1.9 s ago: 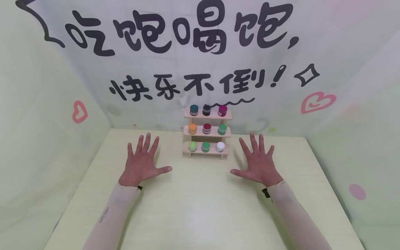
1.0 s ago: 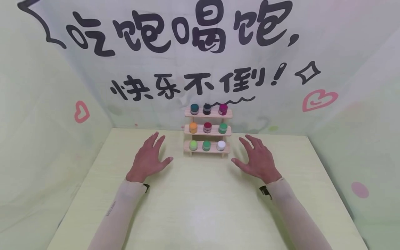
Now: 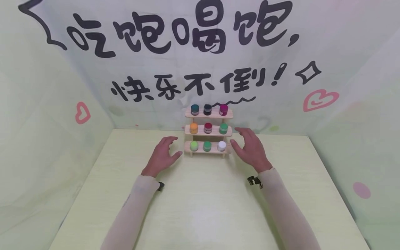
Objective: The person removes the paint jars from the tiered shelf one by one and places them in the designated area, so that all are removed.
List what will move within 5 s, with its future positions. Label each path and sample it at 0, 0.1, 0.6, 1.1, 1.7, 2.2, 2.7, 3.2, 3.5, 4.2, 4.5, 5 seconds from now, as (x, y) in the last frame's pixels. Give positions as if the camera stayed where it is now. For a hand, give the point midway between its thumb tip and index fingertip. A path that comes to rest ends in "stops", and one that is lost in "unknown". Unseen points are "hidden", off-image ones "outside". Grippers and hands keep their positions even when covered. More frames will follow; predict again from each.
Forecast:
magenta paint jar: (224, 110) (224, 110) (224, 110) (224, 109) (223, 109) (225, 112) (222, 123) (214, 141) (207, 153) (193, 169) (190, 170) (189, 170)
left hand: (179, 146) (180, 146) (186, 145) (188, 144) stops
right hand: (235, 135) (235, 132) (232, 120) (228, 108) (225, 108) (226, 111) (223, 121) (214, 141) (206, 154) (192, 170) stops

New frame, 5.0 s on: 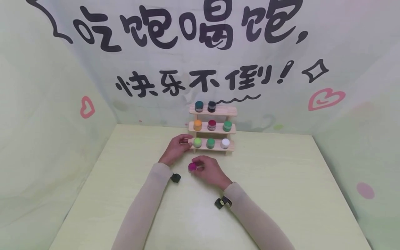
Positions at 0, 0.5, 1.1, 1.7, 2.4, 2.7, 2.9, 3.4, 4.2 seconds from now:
black paint jar: (211, 106) (211, 106) (211, 106) (211, 106) (212, 106) (212, 105) (212, 107) (213, 114) (211, 134)
right hand: (193, 167) (196, 161) (201, 143) (212, 116) (212, 104) (211, 105) (211, 106) (212, 112) (210, 134)

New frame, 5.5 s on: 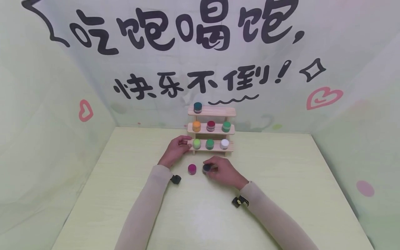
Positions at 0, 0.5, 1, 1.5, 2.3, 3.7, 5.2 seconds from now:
dark teal paint jar: (198, 107) (198, 107) (198, 107) (198, 107) (198, 107) (198, 107) (210, 129)
right hand: (206, 170) (206, 171) (207, 164) (206, 152) (206, 126) (197, 106) (210, 129)

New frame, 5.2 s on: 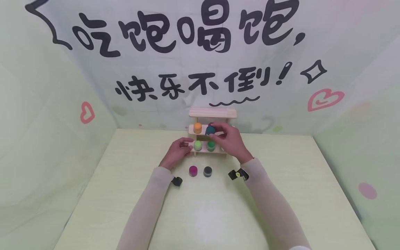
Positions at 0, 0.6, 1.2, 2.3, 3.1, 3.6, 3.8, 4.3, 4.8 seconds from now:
dark teal paint jar: (211, 131) (218, 144) (221, 156) (221, 171) stops
right hand: (211, 130) (218, 144) (222, 157) (222, 173) (222, 170) (225, 153) (228, 145) (233, 129) (229, 126)

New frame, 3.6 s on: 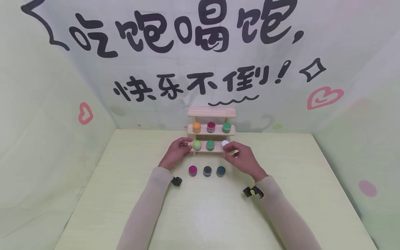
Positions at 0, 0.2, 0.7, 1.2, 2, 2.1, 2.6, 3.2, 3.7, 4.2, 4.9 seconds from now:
green paint jar: (227, 128) (227, 128) (227, 128) (227, 127) (229, 130) (229, 131) (228, 137) (222, 146) (215, 155) (205, 166) (195, 180)
right hand: (224, 153) (227, 145) (232, 129) (228, 126) (230, 129) (230, 130) (228, 136) (222, 146) (214, 155) (204, 166) (193, 181)

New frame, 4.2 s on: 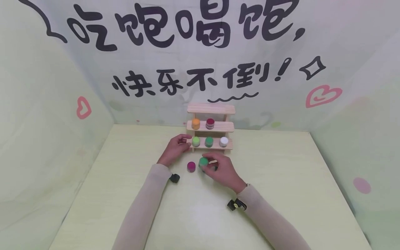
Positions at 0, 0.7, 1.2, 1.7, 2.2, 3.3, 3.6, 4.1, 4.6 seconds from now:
green paint jar: (204, 163) (193, 177) (191, 180) stops
right hand: (203, 163) (192, 178) (190, 182) (189, 183) (193, 176) (210, 139) (215, 128) (211, 122) (210, 123)

